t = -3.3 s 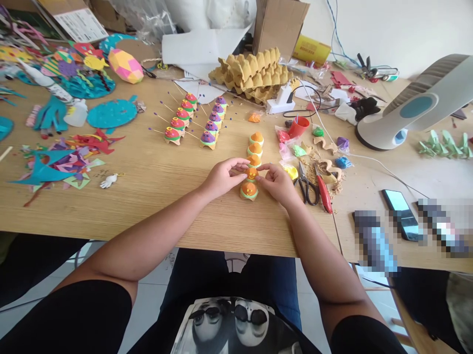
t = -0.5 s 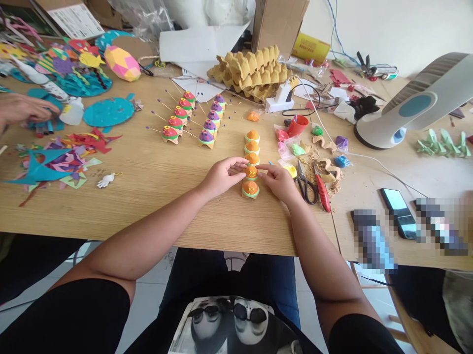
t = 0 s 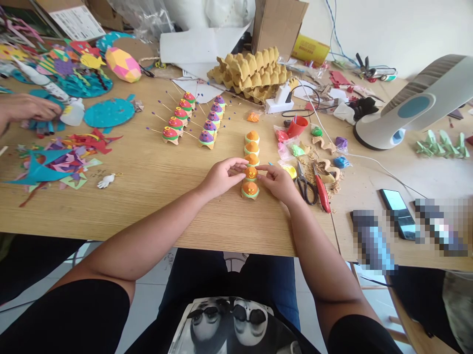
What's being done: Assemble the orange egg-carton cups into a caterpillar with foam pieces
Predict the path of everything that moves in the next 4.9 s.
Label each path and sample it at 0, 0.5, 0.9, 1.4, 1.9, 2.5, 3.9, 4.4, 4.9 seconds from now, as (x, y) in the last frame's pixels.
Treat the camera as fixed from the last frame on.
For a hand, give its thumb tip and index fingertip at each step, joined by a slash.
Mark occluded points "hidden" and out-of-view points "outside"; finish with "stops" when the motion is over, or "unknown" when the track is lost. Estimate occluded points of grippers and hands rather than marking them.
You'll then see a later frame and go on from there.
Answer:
right hand: (256, 175)/(254, 169) (256, 176)/(253, 169) (257, 175)/(254, 169) (268, 165)/(263, 163) (287, 156)/(261, 145) (268, 165)/(260, 165) (268, 165)/(266, 173) (262, 168)/(261, 178) (253, 173)/(257, 191)

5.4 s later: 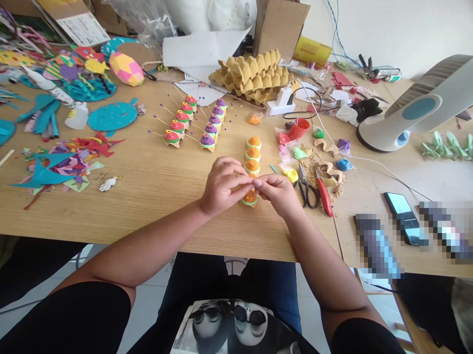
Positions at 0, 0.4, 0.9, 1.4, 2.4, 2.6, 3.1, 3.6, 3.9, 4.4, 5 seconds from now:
left hand: (254, 184)/(254, 182) (254, 184)/(254, 183) (254, 185)/(254, 184) (253, 183)/(253, 182) (247, 177)/(253, 174) (243, 172)/(248, 170) (244, 172)/(250, 170) (244, 173)/(250, 172) (244, 174)/(251, 172) (246, 174)/(251, 173) (254, 184)/(255, 177)
right hand: (253, 180)/(253, 190) (253, 180)/(252, 191) (253, 181)/(253, 191) (271, 170)/(266, 170) (264, 174)/(265, 182) (269, 168)/(267, 182) (265, 172)/(261, 178) (262, 173)/(259, 180) (261, 174)/(258, 181) (261, 174)/(258, 181) (257, 173)/(256, 189)

